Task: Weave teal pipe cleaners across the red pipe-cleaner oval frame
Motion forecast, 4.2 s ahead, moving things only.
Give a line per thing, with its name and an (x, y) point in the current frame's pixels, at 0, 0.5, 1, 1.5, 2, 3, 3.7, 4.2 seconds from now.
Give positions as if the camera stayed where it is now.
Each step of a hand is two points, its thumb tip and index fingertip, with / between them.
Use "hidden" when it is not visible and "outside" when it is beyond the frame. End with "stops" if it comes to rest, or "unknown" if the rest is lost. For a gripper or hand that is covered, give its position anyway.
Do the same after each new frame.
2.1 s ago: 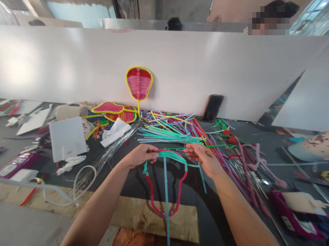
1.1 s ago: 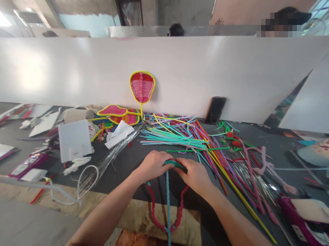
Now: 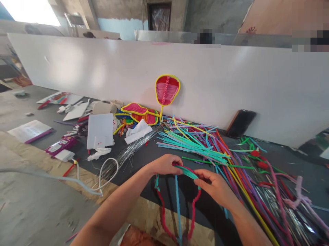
red pipe-cleaner oval frame with blue stem and teal weaving: (177, 200) (177, 198) (178, 199) (176, 200) (182, 196) (191, 189) (195, 201) (197, 200)
left hand: (183, 174)/(183, 170) (180, 174)/(182, 168) (181, 172)/(183, 171) (190, 176)/(193, 174) (189, 164)/(189, 153) (190, 162)/(188, 162) (196, 173)/(193, 174) (187, 165)/(183, 167)
right hand: (195, 180)/(191, 175) (201, 184)/(196, 173) (199, 177)/(196, 180) (198, 178)/(192, 176) (199, 173)/(198, 179) (206, 168)/(203, 163) (201, 172)/(198, 167) (202, 172)/(199, 166)

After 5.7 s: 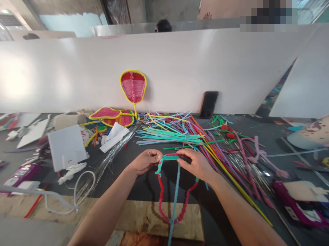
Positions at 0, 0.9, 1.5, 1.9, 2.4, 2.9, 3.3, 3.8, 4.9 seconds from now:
red pipe-cleaner oval frame with blue stem and teal weaving: (177, 187) (175, 186) (175, 182) (174, 182) (173, 183) (167, 170) (170, 171) (170, 173) (172, 165)
left hand: (163, 157)/(161, 160) (162, 159)/(161, 161) (162, 154)/(162, 152) (163, 157)/(162, 156) (162, 155)/(160, 157) (153, 146)/(151, 148) (155, 148)/(153, 152) (155, 151)/(155, 155) (152, 147)/(154, 152)
right hand: (179, 160)/(176, 155) (178, 157)/(173, 153) (179, 156)/(175, 151) (179, 156)/(175, 151) (181, 153)/(177, 149) (194, 142)/(188, 143) (185, 153)/(183, 147) (174, 197)/(168, 189) (181, 153)/(181, 153)

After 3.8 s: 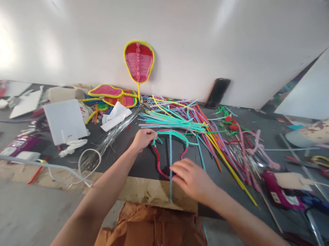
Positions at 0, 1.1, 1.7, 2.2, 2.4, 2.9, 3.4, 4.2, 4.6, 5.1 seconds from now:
red pipe-cleaner oval frame with blue stem and teal weaving: (171, 156) (175, 149) (177, 157) (169, 154) (133, 157) (133, 157) (143, 161) (170, 181) stops
left hand: (158, 134)/(157, 138) (157, 130)/(157, 134) (162, 137)/(160, 139) (157, 132)/(154, 137) (157, 134)/(156, 134) (159, 138)/(160, 140) (169, 141)/(170, 143) (167, 143)/(167, 147) (175, 150)/(173, 152) (174, 149)/(173, 152)
right hand: (174, 176)/(169, 170) (185, 138)/(184, 139) (195, 137)/(194, 141) (202, 150)/(190, 137) (189, 149)/(178, 146) (179, 155)/(172, 154) (168, 128)/(162, 131) (179, 149)/(178, 156) (179, 152)/(176, 156) (187, 144)/(181, 150)

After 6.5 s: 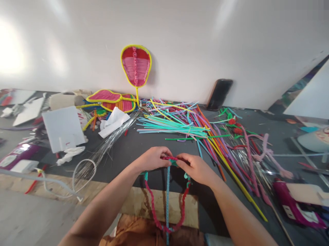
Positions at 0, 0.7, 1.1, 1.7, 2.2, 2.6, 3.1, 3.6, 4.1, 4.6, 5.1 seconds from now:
red pipe-cleaner oval frame with blue stem and teal weaving: (168, 193) (169, 195) (172, 194) (176, 185) (175, 187) (174, 186) (169, 180) (168, 180) (173, 193) (173, 191) (170, 190)
left hand: (172, 164)/(172, 159) (171, 162)/(172, 162) (169, 160)/(170, 159) (168, 163)/(167, 162) (171, 158)/(169, 154) (171, 157)/(171, 153) (164, 153)/(162, 151) (164, 150)/(162, 151) (178, 166)/(173, 166) (175, 164)/(171, 164) (173, 164)/(170, 164)
right hand: (177, 161)/(174, 162) (175, 164)/(179, 172) (179, 163)/(181, 170) (184, 159)/(184, 163) (182, 161)/(181, 161) (183, 157)/(182, 159) (189, 156)/(185, 158) (187, 156)/(185, 162) (181, 164)/(179, 161) (184, 160)/(180, 165) (190, 154)/(185, 161)

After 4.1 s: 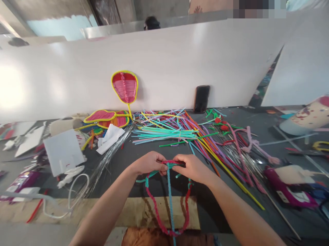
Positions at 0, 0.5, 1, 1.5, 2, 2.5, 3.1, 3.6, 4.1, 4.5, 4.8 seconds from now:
red pipe-cleaner oval frame with blue stem and teal weaving: (170, 196) (169, 194) (166, 193) (165, 195) (167, 195) (169, 193) (169, 195) (175, 174) (169, 186) (169, 182) (149, 165)
left hand: (170, 169)/(167, 170) (168, 168)/(166, 168) (166, 167)/(164, 168) (168, 163)/(166, 168) (167, 164)/(167, 168) (165, 163)/(168, 160) (166, 161)/(169, 164) (147, 142)/(145, 133) (183, 225)/(177, 205) (171, 216)/(174, 216) (145, 187)/(145, 184)
right hand: (174, 167)/(173, 165) (176, 163)/(174, 168) (180, 156)/(178, 164) (178, 164)/(176, 166) (172, 163)/(168, 163) (173, 161)/(168, 158) (173, 161)/(169, 163) (185, 146)/(185, 148) (182, 149)/(175, 155) (187, 144)/(177, 152) (184, 145)/(177, 146)

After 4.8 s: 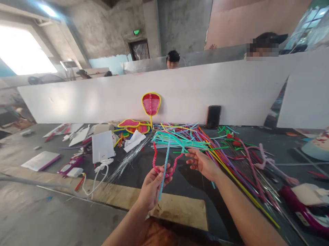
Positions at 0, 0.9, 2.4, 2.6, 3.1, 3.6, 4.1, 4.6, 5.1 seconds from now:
red pipe-cleaner oval frame with blue stem and teal weaving: (168, 157) (178, 179) (180, 188) (179, 186) (179, 187) (174, 176) (175, 175) (176, 172) (176, 172)
left hand: (163, 172)/(163, 172) (153, 182)/(155, 183) (177, 155)/(178, 153) (181, 163)/(181, 162) (182, 167)/(183, 165) (173, 157)/(172, 157) (174, 156)/(173, 156) (172, 153)/(172, 153) (174, 153)/(173, 153)
right hand: (196, 149)/(189, 150) (189, 169)/(193, 175) (185, 161)/(183, 160) (188, 158)/(185, 158) (185, 169)/(188, 172) (192, 159)/(187, 157) (188, 155)/(187, 161) (192, 155)/(190, 152) (184, 159)/(186, 160)

